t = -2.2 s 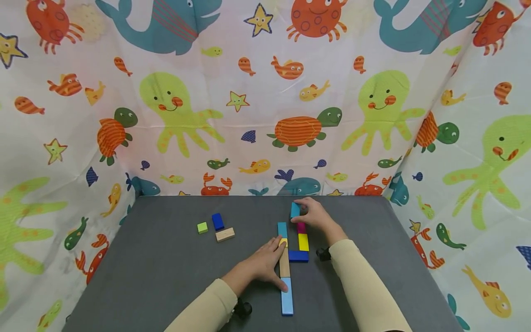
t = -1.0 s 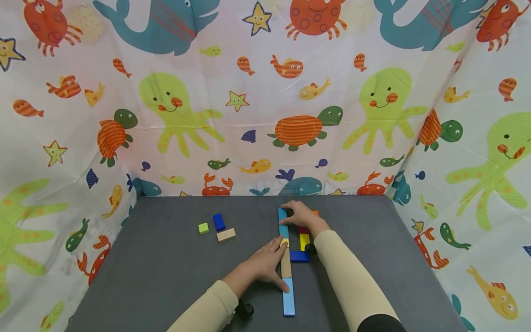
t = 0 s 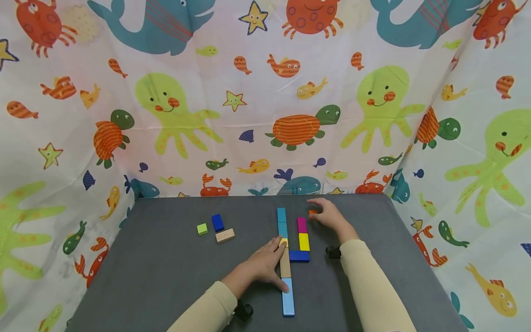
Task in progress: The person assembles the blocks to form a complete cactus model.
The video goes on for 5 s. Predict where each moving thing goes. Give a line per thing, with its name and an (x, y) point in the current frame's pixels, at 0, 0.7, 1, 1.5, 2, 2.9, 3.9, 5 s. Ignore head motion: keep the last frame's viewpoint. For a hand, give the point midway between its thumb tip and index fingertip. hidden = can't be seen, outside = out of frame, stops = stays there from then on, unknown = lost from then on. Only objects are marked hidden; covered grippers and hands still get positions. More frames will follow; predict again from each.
small orange cube: (313, 213) (312, 209) (305, 205) (290, 201) (281, 201) stops
right hand: (310, 207) (310, 208) (304, 204) (291, 200) (281, 199) (282, 202) (280, 203) (285, 194)

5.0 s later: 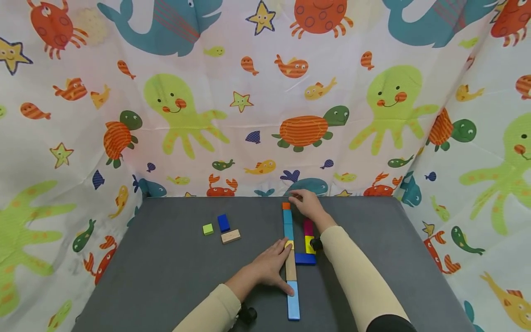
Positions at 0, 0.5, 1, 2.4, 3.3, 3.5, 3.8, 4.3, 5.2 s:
natural wood rectangular block: (231, 236) (231, 236) (231, 236) (257, 237) (275, 239) stops
right hand: (292, 195) (301, 222) (307, 241) unknown

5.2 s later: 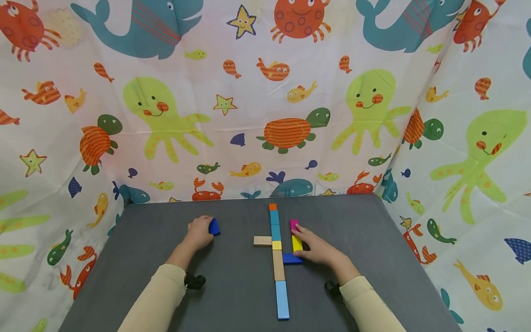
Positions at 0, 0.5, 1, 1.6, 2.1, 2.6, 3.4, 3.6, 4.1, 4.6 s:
dark blue rectangular block: (214, 227) (241, 223) (254, 226) stops
small lime green cube: (194, 234) (194, 234) (194, 234) (194, 234) (194, 234) (194, 234) (197, 232) (203, 227) (223, 216) (249, 213)
left hand: (216, 225) (244, 222) (256, 225) (258, 227) (257, 228) (223, 222) (200, 231) (207, 227) (226, 216) (250, 212)

